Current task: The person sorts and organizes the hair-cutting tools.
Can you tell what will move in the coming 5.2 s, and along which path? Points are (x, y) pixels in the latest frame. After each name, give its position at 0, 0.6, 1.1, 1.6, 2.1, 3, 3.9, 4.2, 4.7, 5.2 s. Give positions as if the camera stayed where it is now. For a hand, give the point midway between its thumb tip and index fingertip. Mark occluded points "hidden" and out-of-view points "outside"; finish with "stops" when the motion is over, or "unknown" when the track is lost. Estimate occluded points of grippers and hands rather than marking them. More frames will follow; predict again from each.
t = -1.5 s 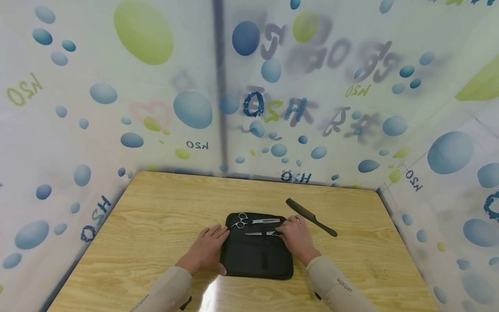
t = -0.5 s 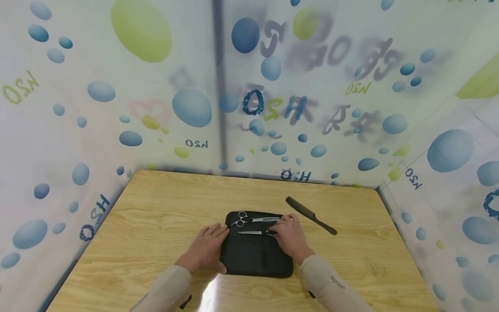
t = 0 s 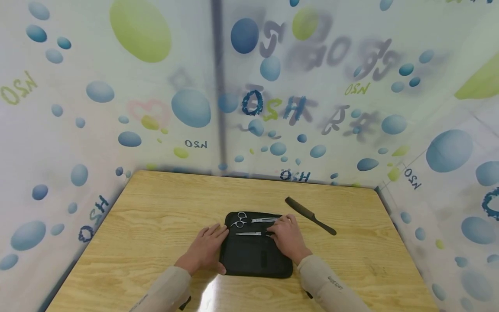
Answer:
right hand: (265, 233) (264, 233) (262, 233) (261, 231) (264, 231) (278, 225) (304, 223) (312, 223) (316, 224) (317, 229)

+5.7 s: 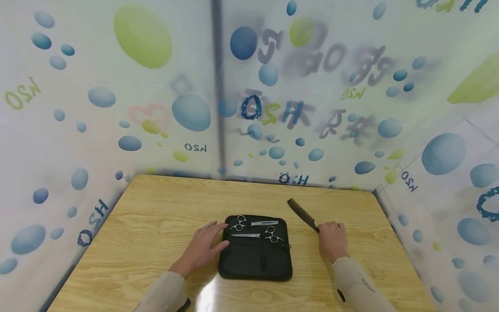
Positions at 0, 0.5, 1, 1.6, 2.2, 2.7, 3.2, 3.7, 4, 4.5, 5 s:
black handled comb: (310, 221) (307, 221) (302, 221) (282, 221) (264, 227) (256, 236) (251, 243) (249, 245) (242, 248) (229, 254) (231, 257)
left hand: (223, 233) (224, 234) (224, 230) (227, 231) (234, 232) (235, 232) (237, 237) (235, 243) (228, 245) (213, 246) (214, 250)
right hand: (317, 232) (311, 234) (304, 233) (286, 234) (274, 239) (266, 244) (261, 249) (260, 250) (267, 240) (282, 239) (283, 250)

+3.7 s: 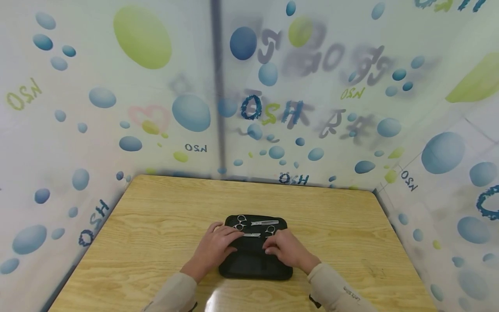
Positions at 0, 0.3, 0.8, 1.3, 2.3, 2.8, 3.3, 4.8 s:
black handled comb: (249, 244) (242, 247) (230, 254) (231, 256) (236, 260) (242, 260) (251, 263) (253, 264)
left hand: (236, 242) (228, 244) (213, 246) (215, 250) (220, 256) (225, 257) (234, 260) (230, 260)
right hand: (260, 250) (267, 240) (282, 239) (283, 249) stops

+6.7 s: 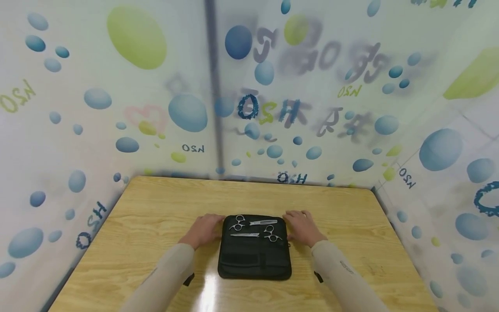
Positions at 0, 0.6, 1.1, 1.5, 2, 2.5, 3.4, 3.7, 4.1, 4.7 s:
black zippered tool case: (255, 248) (255, 247) (254, 246) (255, 245) (255, 235) (255, 241) stops
silver straight-blade scissors: (257, 235) (257, 235) (257, 235) (257, 235) (257, 224) hidden hidden hidden hidden hidden
black handled comb: (252, 265) (252, 265) (252, 265) (253, 265) (254, 251) (254, 251) hidden hidden hidden hidden
left hand: (219, 227) (220, 225) (221, 225) (220, 224) (220, 216) (220, 226) (217, 236) (217, 238) (222, 237) (250, 248)
right hand: (280, 227) (279, 228) (280, 227) (281, 220) (281, 212) (283, 225) (286, 240) (285, 242) (286, 236) (284, 231)

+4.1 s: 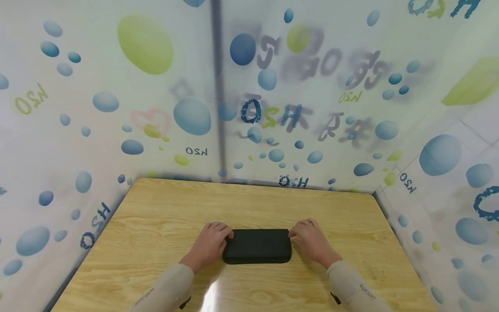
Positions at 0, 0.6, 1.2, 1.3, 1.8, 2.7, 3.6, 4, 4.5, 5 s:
left hand: (224, 239) (252, 250) (249, 246) stops
right hand: (287, 239) (285, 234) (284, 232) (284, 232) (290, 236) (286, 234) (291, 242) (292, 247) (292, 252) (291, 257)

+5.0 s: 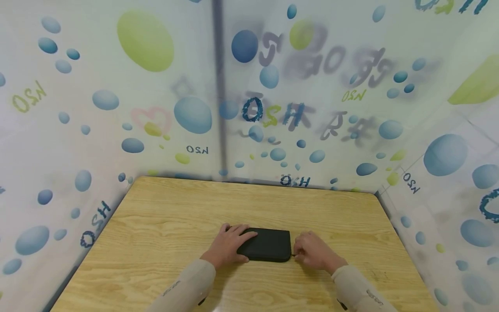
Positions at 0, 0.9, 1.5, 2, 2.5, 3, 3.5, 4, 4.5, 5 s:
right hand: (292, 258) (287, 265) (283, 266) (278, 267) (272, 267) (270, 267) (261, 267) (262, 266) (262, 265) (258, 264)

